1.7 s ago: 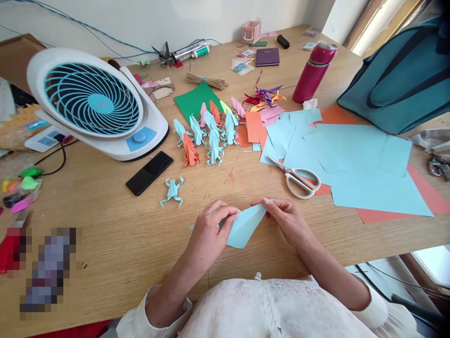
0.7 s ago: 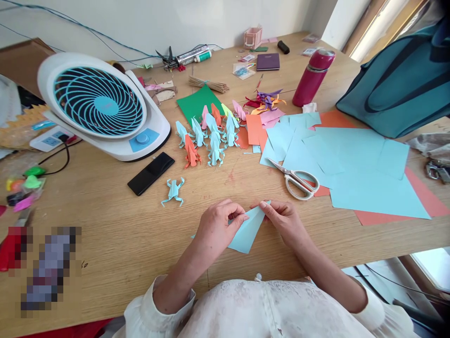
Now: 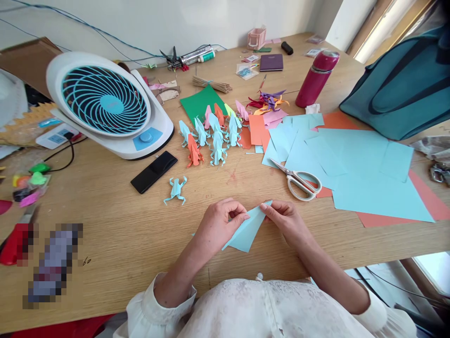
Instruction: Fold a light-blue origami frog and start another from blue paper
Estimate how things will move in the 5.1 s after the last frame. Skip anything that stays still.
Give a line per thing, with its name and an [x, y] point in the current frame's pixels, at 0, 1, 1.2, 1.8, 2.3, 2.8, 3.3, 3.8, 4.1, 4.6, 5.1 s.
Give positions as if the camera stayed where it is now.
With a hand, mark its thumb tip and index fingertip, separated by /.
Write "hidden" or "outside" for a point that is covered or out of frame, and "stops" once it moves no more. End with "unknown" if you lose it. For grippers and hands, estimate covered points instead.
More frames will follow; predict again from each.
light-blue folded paper triangle: [248, 230] [247, 230] [245, 232] [253, 238] [254, 233] [252, 233] [251, 233] [250, 231] [250, 230] [251, 231] [255, 231]
left hand: [247, 215]/[246, 222] [235, 226]/[232, 229] [235, 227]/[233, 231] [247, 227]/[247, 229] [241, 220]/[245, 221] [238, 219]/[240, 221] [240, 220]/[244, 221] [241, 241]/[244, 226] [240, 241]/[245, 225] [242, 243]/[247, 224] [247, 249]/[249, 224]
right hand: [260, 206]/[265, 222] [262, 210]/[266, 217] [264, 214]/[267, 219] [259, 222]/[258, 229] [261, 218]/[262, 226] [258, 218]/[259, 221] [256, 218]/[256, 223] [259, 225]/[254, 225] [258, 234]/[253, 222] [257, 235]/[253, 221] [288, 225]/[274, 213]

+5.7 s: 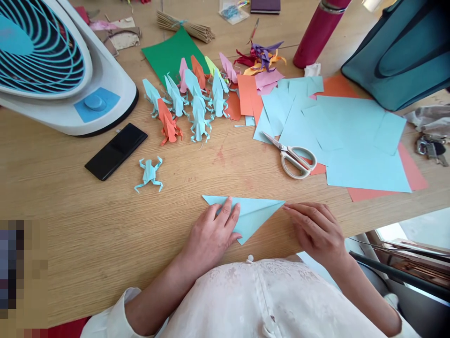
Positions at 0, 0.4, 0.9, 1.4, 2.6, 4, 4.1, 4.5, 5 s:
left hand: [236, 232]/[239, 208] [236, 229]/[238, 207] [237, 231]/[237, 206] [237, 231]/[237, 206] [245, 241]/[245, 207] [260, 243]/[259, 209] stops
right hand: [295, 221]/[280, 209] [289, 221]/[277, 206] [287, 218]/[273, 203] [284, 220]/[271, 206] [272, 224]/[265, 206] stops

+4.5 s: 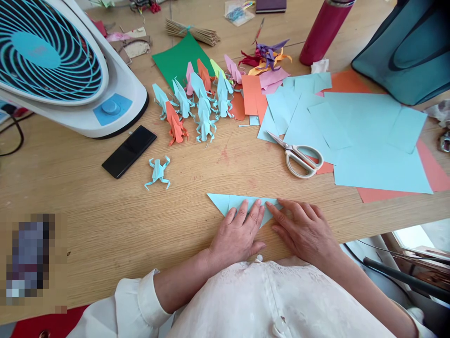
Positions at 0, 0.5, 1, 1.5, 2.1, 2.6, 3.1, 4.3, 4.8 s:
light-blue folded paper triangle: [250, 207] [250, 206] [248, 206] [252, 207] [250, 207] [241, 206] [242, 208] [242, 214] [245, 224]
left hand: [264, 242]/[263, 209] [266, 241]/[266, 209] [265, 240]/[263, 209] [259, 236]/[255, 213] [256, 234]/[253, 213] [256, 234]/[253, 215] [252, 233]/[251, 214] [229, 234]/[232, 225] [239, 214]/[232, 199]
right hand: [276, 223]/[269, 205] [275, 223]/[268, 207] [274, 221]/[266, 207] [273, 220]/[266, 206] [272, 222]/[263, 207] [261, 213]/[241, 204] [260, 206]/[242, 204] [257, 208]/[249, 198] [255, 213]/[255, 204]

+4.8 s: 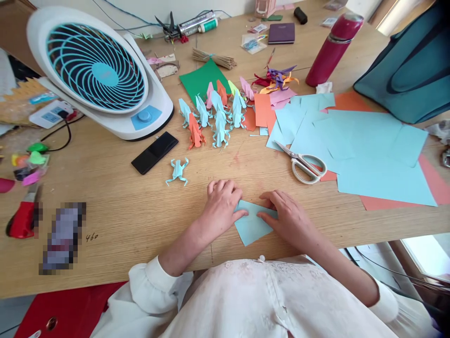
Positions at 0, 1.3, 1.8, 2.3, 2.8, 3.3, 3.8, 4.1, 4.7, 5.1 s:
light-blue folded paper triangle: [252, 222] [256, 206] [253, 197] [235, 187] [231, 186] [233, 186] [231, 183] [232, 183] [228, 196] [235, 203]
left hand: [246, 212]/[241, 198] [250, 195]/[248, 206] [244, 187]/[241, 199] [225, 176]/[224, 188] [221, 175]/[220, 184] [220, 175]/[218, 183] [219, 175]/[216, 181] [217, 175]/[217, 178] [232, 185]/[230, 189] [230, 181]/[234, 186]
right hand: [262, 212]/[262, 204] [262, 188]/[267, 201] [246, 203]/[248, 202] [254, 206]/[264, 212] [260, 216]/[269, 221] [309, 251]/[298, 247] outside [268, 182]/[262, 174] [238, 181]/[232, 167] [242, 174]/[236, 167]

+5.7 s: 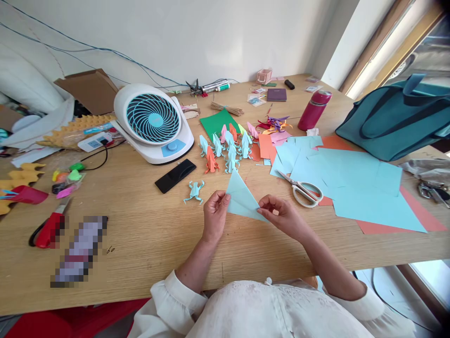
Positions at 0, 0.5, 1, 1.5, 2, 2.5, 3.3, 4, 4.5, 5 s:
light-blue folded paper triangle: [240, 198] [252, 187] [257, 212] [271, 220] [266, 224] [264, 215] [261, 215] [256, 224] [255, 226] [261, 209]
left hand: [231, 195]/[231, 199] [248, 206]/[245, 201] [238, 210]/[239, 209] [260, 235]/[261, 220] [250, 224]/[258, 223] [253, 221]/[256, 216] [253, 219]/[253, 217] [251, 218]/[250, 219] [250, 212]/[255, 213] [256, 195]/[254, 195]
right hand: [258, 209]/[259, 211] [260, 204]/[263, 205] [272, 200]/[263, 199] [275, 207]/[272, 195] [267, 205]/[279, 205] [263, 193]/[265, 195] [263, 195]/[265, 197] [265, 227]/[255, 226] [264, 233]/[254, 231] [273, 201]/[262, 199]

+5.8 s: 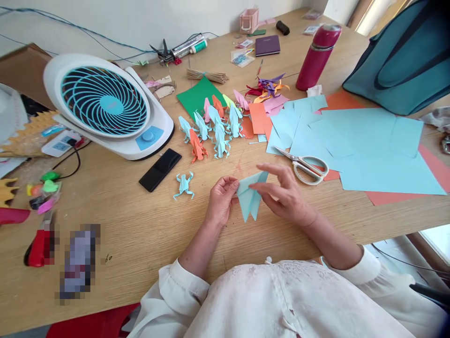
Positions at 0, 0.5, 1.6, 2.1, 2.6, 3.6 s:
light-blue folded paper triangle: [250, 194] [234, 180] [226, 174] [226, 176] [228, 177] [233, 177]
left hand: [241, 182]/[235, 182] [220, 177]/[215, 176] [239, 183]/[235, 187] [241, 184]/[236, 190] [243, 185]/[238, 190] [248, 188]/[242, 193]
right hand: [263, 192]/[253, 189] [244, 201]/[243, 201] [248, 197]/[249, 200] [247, 197]/[249, 202] [246, 199]/[246, 200] [246, 199]/[249, 203]

